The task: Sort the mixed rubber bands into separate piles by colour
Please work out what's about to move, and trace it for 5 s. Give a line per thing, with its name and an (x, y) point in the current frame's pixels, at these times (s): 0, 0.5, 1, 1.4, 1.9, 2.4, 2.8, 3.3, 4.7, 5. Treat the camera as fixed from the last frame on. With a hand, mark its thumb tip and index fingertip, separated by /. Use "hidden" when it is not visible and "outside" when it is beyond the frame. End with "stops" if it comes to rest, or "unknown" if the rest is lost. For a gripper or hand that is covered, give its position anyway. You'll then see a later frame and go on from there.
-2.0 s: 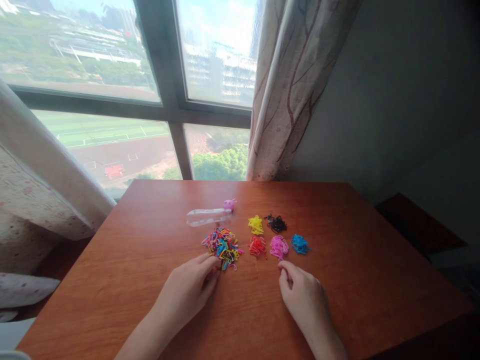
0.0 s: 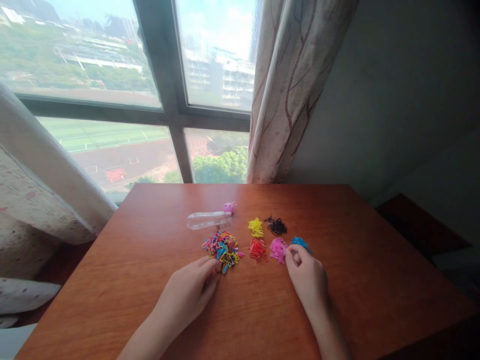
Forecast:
left hand: (213, 275)/(218, 280) (206, 269)/(211, 271) (218, 267)/(224, 264) (217, 266)/(220, 268) (217, 268)/(220, 266) (217, 266)/(222, 258) (219, 266)/(224, 264) (227, 258)/(227, 261) (214, 267)/(217, 269) (204, 278)/(207, 280)
right hand: (288, 250)/(288, 256) (269, 257)/(266, 263) (247, 273)/(244, 281) (247, 274)/(244, 282) (247, 274)/(243, 281) (247, 275)/(243, 281) stops

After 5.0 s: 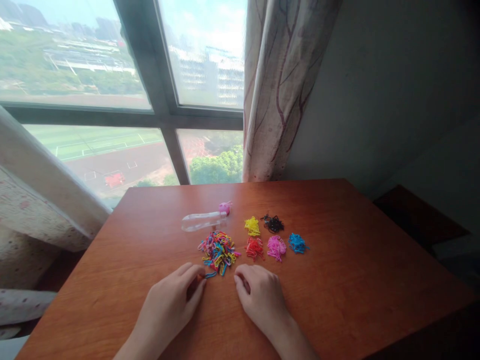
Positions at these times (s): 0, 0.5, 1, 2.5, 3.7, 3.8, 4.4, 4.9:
blue rubber band: (211, 275) (223, 282) (256, 260) hidden hidden hidden hidden hidden
black rubber band: hidden hidden hidden hidden hidden hidden (216, 265) (271, 216)
left hand: (200, 280)/(204, 282) (213, 283)/(221, 285) (209, 279)/(215, 283) (213, 280)/(217, 283) (215, 273)/(217, 276) (214, 273)/(217, 276) (213, 268)/(216, 270) (268, 221)/(265, 217)
right hand: (242, 277)/(240, 285) (235, 285)/(230, 287) (264, 264)/(260, 269) (259, 262)/(257, 268) (242, 277)/(241, 287) (242, 277)/(241, 287) (242, 279)/(240, 287) (243, 278)/(239, 284)

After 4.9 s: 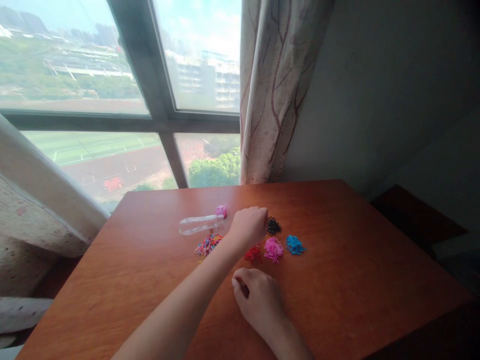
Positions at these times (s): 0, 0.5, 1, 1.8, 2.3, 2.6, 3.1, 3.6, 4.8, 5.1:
blue rubber band: hidden hidden hidden (219, 275) (218, 276) (222, 276) (293, 250) (303, 254) (292, 248) hidden
yellow rubber band: hidden hidden hidden hidden hidden hidden hidden (216, 276) (220, 272) (230, 261)
left hand: (265, 223)/(262, 219) (260, 223)/(257, 218) (223, 255)/(224, 260) (210, 280)/(217, 281) (209, 281)/(213, 287) (208, 283)/(213, 287) (211, 286)/(210, 291) (208, 279)/(213, 280) (212, 277)/(215, 281) (220, 265)/(223, 269)
right hand: (240, 281)/(236, 287) (240, 281)/(235, 287) (241, 278)/(237, 284) (229, 281)/(225, 277) (229, 281)/(224, 286) (231, 279)/(228, 287) (294, 252)/(295, 257) (307, 253)/(307, 256) (293, 253)/(291, 257) (242, 278)/(239, 285)

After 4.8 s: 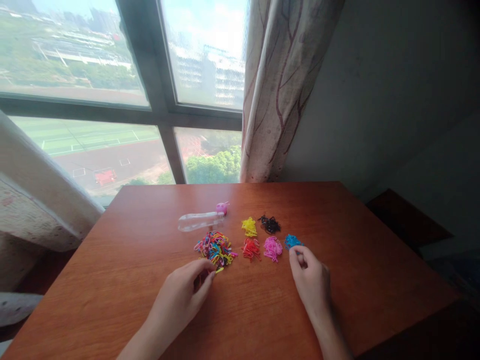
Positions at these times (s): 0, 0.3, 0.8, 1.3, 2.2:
yellow rubber band: (219, 270) (229, 259) (255, 226) hidden hidden
left hand: (212, 274)/(214, 279) (220, 262)/(223, 266) (249, 224)/(249, 228) (242, 220)/(242, 224) (237, 229)/(238, 232)
right hand: (292, 253)/(290, 256) (242, 276)/(238, 283) (231, 290)/(226, 297) stops

